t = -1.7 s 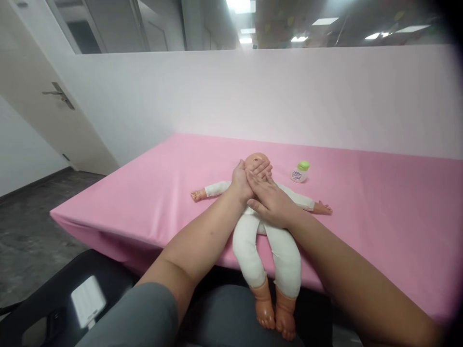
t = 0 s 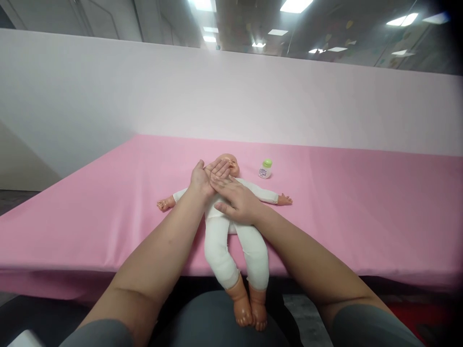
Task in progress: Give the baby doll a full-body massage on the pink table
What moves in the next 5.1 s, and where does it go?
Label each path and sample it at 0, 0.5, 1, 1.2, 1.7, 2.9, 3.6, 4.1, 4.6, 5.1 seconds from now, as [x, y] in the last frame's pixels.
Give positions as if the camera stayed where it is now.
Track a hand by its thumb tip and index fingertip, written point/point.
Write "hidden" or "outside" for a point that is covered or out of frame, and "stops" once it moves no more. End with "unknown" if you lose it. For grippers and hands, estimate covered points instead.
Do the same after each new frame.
left hand: [203, 159]/[220, 157] [213, 159]/[231, 157] [209, 159]/[225, 156] [218, 159]/[234, 157] [209, 158]/[223, 155] [214, 170]/[219, 176] [236, 213]/[240, 206] [225, 189]/[226, 182] [218, 186]/[220, 178] [221, 188]/[223, 180]
right hand: [213, 206]/[208, 179] [217, 198]/[220, 170] [212, 213]/[210, 177] [215, 204]/[217, 170] [213, 213]/[211, 178] [241, 216]/[229, 208] [249, 189]/[242, 182] [248, 191]/[246, 192] [234, 218]/[223, 203] [246, 191]/[245, 185]

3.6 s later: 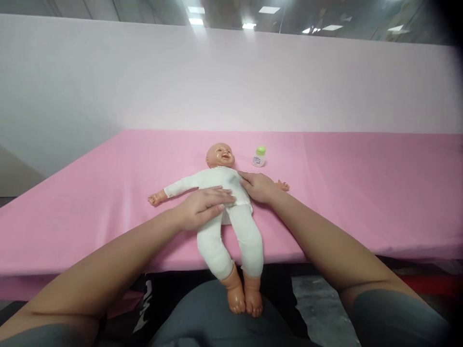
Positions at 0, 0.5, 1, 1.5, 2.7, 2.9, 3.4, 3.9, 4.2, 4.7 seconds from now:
left hand: [226, 205]/[229, 197] [216, 181]/[216, 173] [209, 178]/[211, 170] [211, 181]/[214, 172] [213, 180]/[214, 170] [214, 181]/[215, 170] [218, 202]/[227, 191] [226, 199]/[235, 185] [219, 184]/[218, 170] [212, 179]/[213, 168]
right hand: [240, 179]/[234, 173] [240, 182]/[238, 183] [225, 210]/[214, 196] [237, 182]/[238, 175] [221, 212]/[209, 200] [225, 193]/[220, 178] [233, 186]/[232, 170] [233, 189]/[232, 172] [232, 189]/[231, 172] [220, 218]/[207, 211]

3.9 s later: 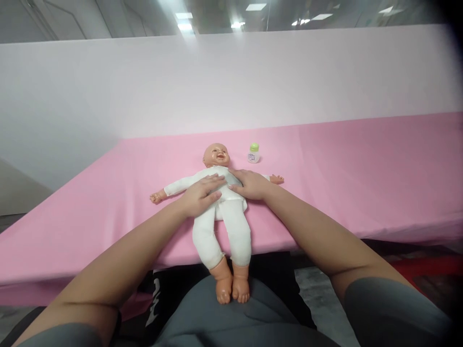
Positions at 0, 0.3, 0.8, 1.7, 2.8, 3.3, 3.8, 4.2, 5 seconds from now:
left hand: [221, 195]/[229, 181] [214, 182]/[213, 168] [208, 177]/[209, 168] [215, 195]/[222, 184] [212, 178]/[212, 168] [210, 179]/[213, 169] [206, 180]/[209, 171] [184, 189]/[181, 183] [171, 174]/[167, 173]
right hand: [229, 185]/[227, 169] [228, 186]/[226, 170] [215, 213]/[204, 208] [228, 179]/[231, 174] [219, 201]/[209, 199] [225, 182]/[223, 169] [230, 179]/[230, 171] [260, 185]/[257, 175] [268, 156]/[269, 157]

